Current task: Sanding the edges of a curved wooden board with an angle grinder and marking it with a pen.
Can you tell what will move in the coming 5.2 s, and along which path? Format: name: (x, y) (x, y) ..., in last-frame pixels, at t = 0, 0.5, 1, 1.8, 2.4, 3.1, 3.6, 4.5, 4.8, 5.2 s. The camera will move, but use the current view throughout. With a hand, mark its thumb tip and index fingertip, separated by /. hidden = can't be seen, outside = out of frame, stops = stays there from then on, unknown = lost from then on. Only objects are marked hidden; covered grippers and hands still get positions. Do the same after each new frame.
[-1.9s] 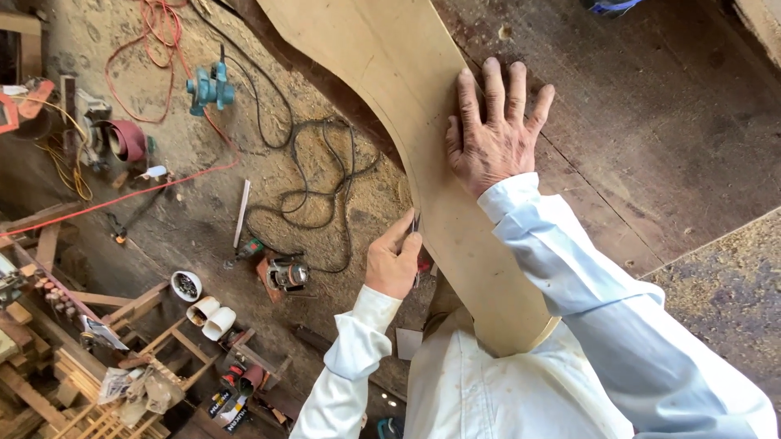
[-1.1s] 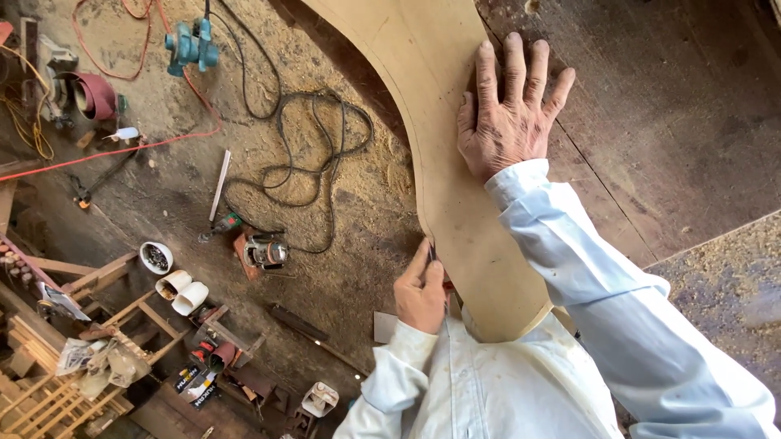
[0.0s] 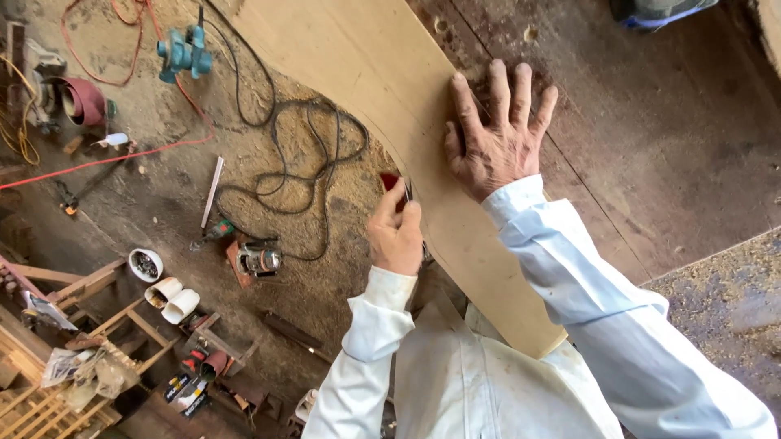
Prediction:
curved wooden board: (397, 98) (410, 117) (411, 126) (413, 123) (429, 139) (446, 175) (448, 148) stops
metal marking tool with red ribbon: (408, 193) (434, 266) (467, 315) (421, 236) (398, 342) (263, 185) (324, 99) (313, 90) (223, 19) outside
left hand: (413, 206)/(404, 183) (439, 276)/(432, 256) (470, 317)/(466, 300) (427, 245)/(420, 225) (389, 308)/(389, 286) (258, 196)/(263, 177) (304, 102)/(319, 97) (282, 85)/(309, 85) (262, 70)/(290, 72) (229, 39)/(249, 38)
right hand: (450, 128)/(458, 78) (454, 128)/(462, 80) (453, 127)/(462, 79) (451, 126)/(459, 78) (459, 129)/(469, 86) (383, 192)/(455, 123) (419, 110)/(466, 70) (421, 103)/(468, 67) stops

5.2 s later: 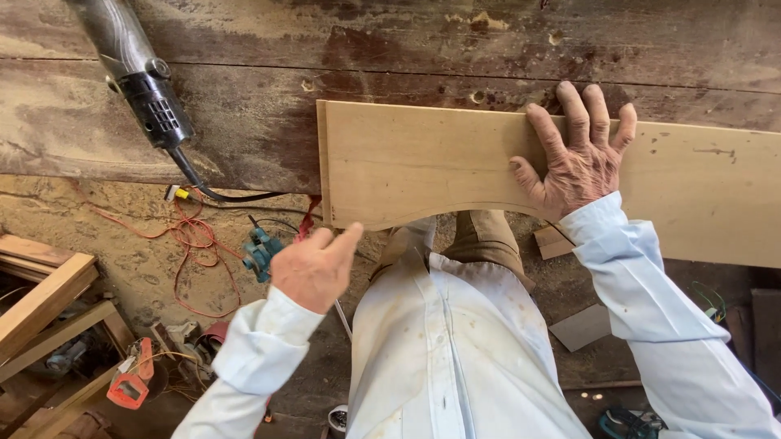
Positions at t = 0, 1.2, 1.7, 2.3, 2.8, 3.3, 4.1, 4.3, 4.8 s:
metal marking tool with red ribbon: (305, 228) (323, 228) (320, 221) (327, 224) (319, 214) (320, 228) (63, 69) outside (8, 48)
left hand: (354, 244)/(363, 231) (344, 243)/(368, 232) (350, 241)/(370, 231) (342, 240)/(364, 229) (343, 235)/(360, 228) (324, 235)/(335, 226) unknown
right hand: (514, 161)/(532, 107) (515, 159)/(533, 110) (513, 158)/(534, 109) (512, 157)/(532, 110) (512, 156)/(532, 111) (511, 158)/(531, 111) (462, 237)/(480, 212) (395, 256)/(401, 250) (328, 242)/(327, 235)

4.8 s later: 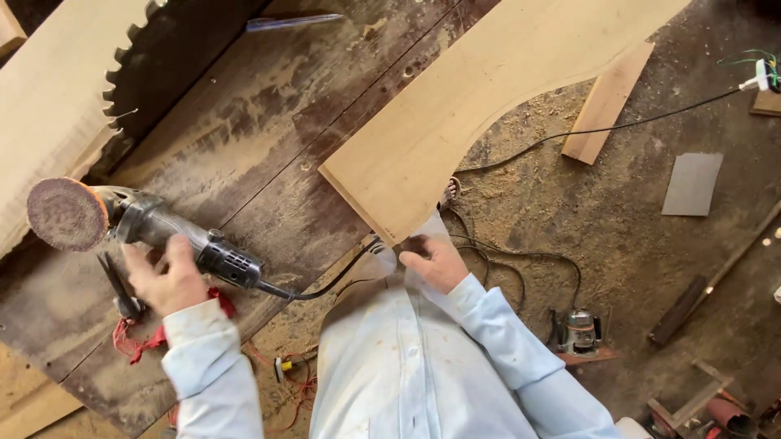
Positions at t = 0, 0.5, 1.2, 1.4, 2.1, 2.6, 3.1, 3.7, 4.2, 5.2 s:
curved wooden board: (525, 55) (525, 55) (525, 55) (525, 55) (518, 46) (513, 53) (473, 82) (462, 94) stops
angle grinder with sanding disc: (156, 229) (192, 224) (645, 244) (601, 293) (530, 365) (503, 328) (456, 280) (459, 271) (472, 261) (466, 263)
left hand: (171, 240)/(135, 243) (249, 237)/(202, 227) (532, 281)/(533, 240) (501, 298)/(503, 256) (375, 244)/(399, 172) (427, 174)/(426, 149) (431, 143)/(431, 92) stops
right hand: (404, 255)/(399, 255) (426, 268)/(420, 267) (655, 244)/(630, 231) (620, 293)/(605, 281) (521, 353)/(522, 342) (495, 315)/(479, 309) (439, 274)/(433, 267) (444, 267)/(436, 264) (451, 262)/(449, 255) (448, 263)/(444, 259)

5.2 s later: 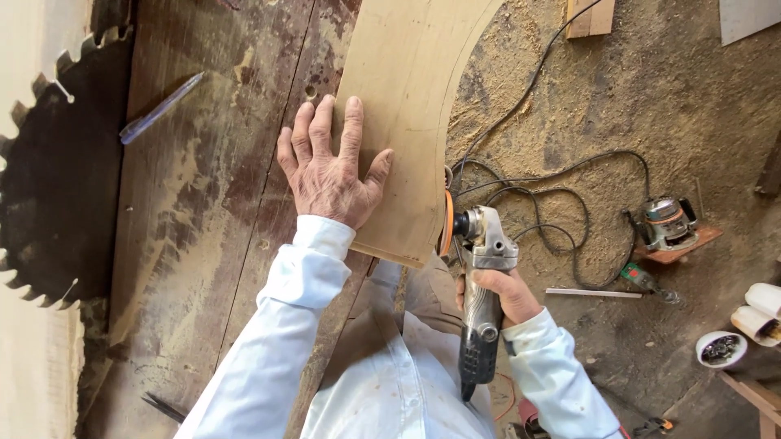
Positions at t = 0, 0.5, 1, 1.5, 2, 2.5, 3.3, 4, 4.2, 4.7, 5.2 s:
curved wooden board: (409, 73) (405, 79) (406, 70) (414, 46) (420, 39) (413, 49) (414, 56) (411, 64) (416, 61) outside (412, 15)
angle grinder with sanding disc: (484, 287) (463, 303) (467, 294) (496, 262) (504, 234) (499, 254) (491, 286) (476, 293) (457, 302) (547, 325) (624, 295)
left hand: (389, 153)/(356, 103) (387, 152)/(353, 105) (387, 152)/(354, 104) (390, 155)/(358, 103) (392, 154)/(360, 101) (391, 153)/(359, 101) (390, 153)/(357, 103) (386, 153)/(353, 106) (385, 156)/(354, 108) (365, 199)/(335, 146) (548, 396)/(560, 352)
right hand: (471, 276)/(465, 269) (459, 292)/(446, 286) (461, 284)/(449, 277) (480, 258)/(477, 249) (489, 228)/(482, 223) (485, 253)/(478, 245) (477, 283)/(471, 274) (464, 289)/(457, 278) (453, 296)/(440, 289) (553, 323)/(532, 306) (643, 296)/(602, 263)

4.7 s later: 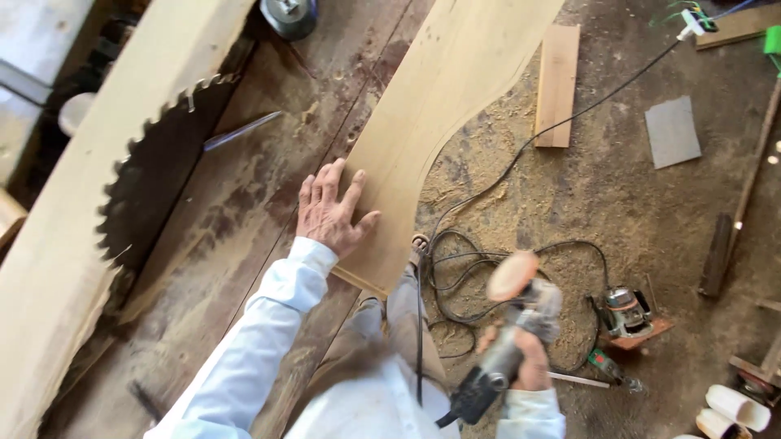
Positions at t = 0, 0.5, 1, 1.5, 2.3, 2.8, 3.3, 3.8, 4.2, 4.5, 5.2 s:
curved wooden board: (439, 91) (427, 100) (427, 100) (427, 100) (427, 100) (427, 100) (426, 108) (426, 110) (426, 106) (426, 98) (415, 95)
angle grinder with sanding disc: (510, 339) (557, 279) (401, 310) (222, 339) (334, 312) (521, 278) (464, 263) (416, 296) (447, 198) (523, 112) (470, 150)
left hand: (378, 213)/(363, 173) (507, 371)/(514, 322) (400, 424)/(366, 320) (270, 380)/(226, 368) (339, 408)/(330, 345) (449, 338)/(417, 298) (347, 251)/(338, 236) (314, 220)/(306, 214) (316, 217)/(307, 211) (315, 214)/(308, 209) (309, 214)/(305, 210)
right hand: (515, 335)/(499, 325) (567, 275)/(543, 259) (405, 308)/(383, 288) (356, 295)/(350, 274) (325, 352)/(301, 322) (514, 276)/(507, 254) (473, 304)/(473, 283) (424, 327)/(440, 289) (439, 229)/(457, 206) (516, 157)/(516, 143) (462, 192)/(468, 178)

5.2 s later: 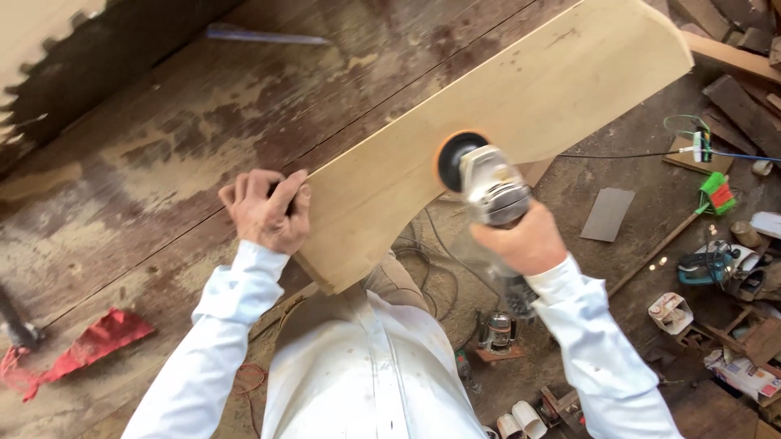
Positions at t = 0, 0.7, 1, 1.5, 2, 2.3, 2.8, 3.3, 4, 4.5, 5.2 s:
curved wooden board: (482, 122) (474, 136) (485, 125) (465, 143) (465, 143) (465, 143) (465, 143) (446, 156) (430, 143) (415, 144) (384, 162)
angle grinder with sanding disc: (498, 201) (394, 279) (548, 174) (598, 315) (392, 391) (153, 312) (97, 330) (130, 287) stops
metal marking tool with red ribbon: (18, 332) (18, 332) (18, 332) (18, 332) (18, 332) (18, 332) (18, 332) (18, 332) outside (356, 281) (338, 271)
left hand: (308, 187)/(305, 178) (296, 185)/(298, 179) (297, 186)/(303, 179) (373, 288)/(378, 260) outside/(328, 378) (184, 374)/(132, 341) (149, 373)/(80, 360) (50, 343)/(29, 337) outside (345, 283)/(331, 284) (329, 272)/(307, 281)
right hand: (469, 237)/(482, 227) (383, 312)/(417, 280) (514, 203)/(532, 196) (615, 316)/(590, 289) (394, 414)/(379, 368) (253, 381)/(257, 330) (404, 222)/(442, 166) (417, 228)/(364, 160) (360, 210)/(331, 144) (302, 179)/(285, 160) (297, 184)/(275, 167)

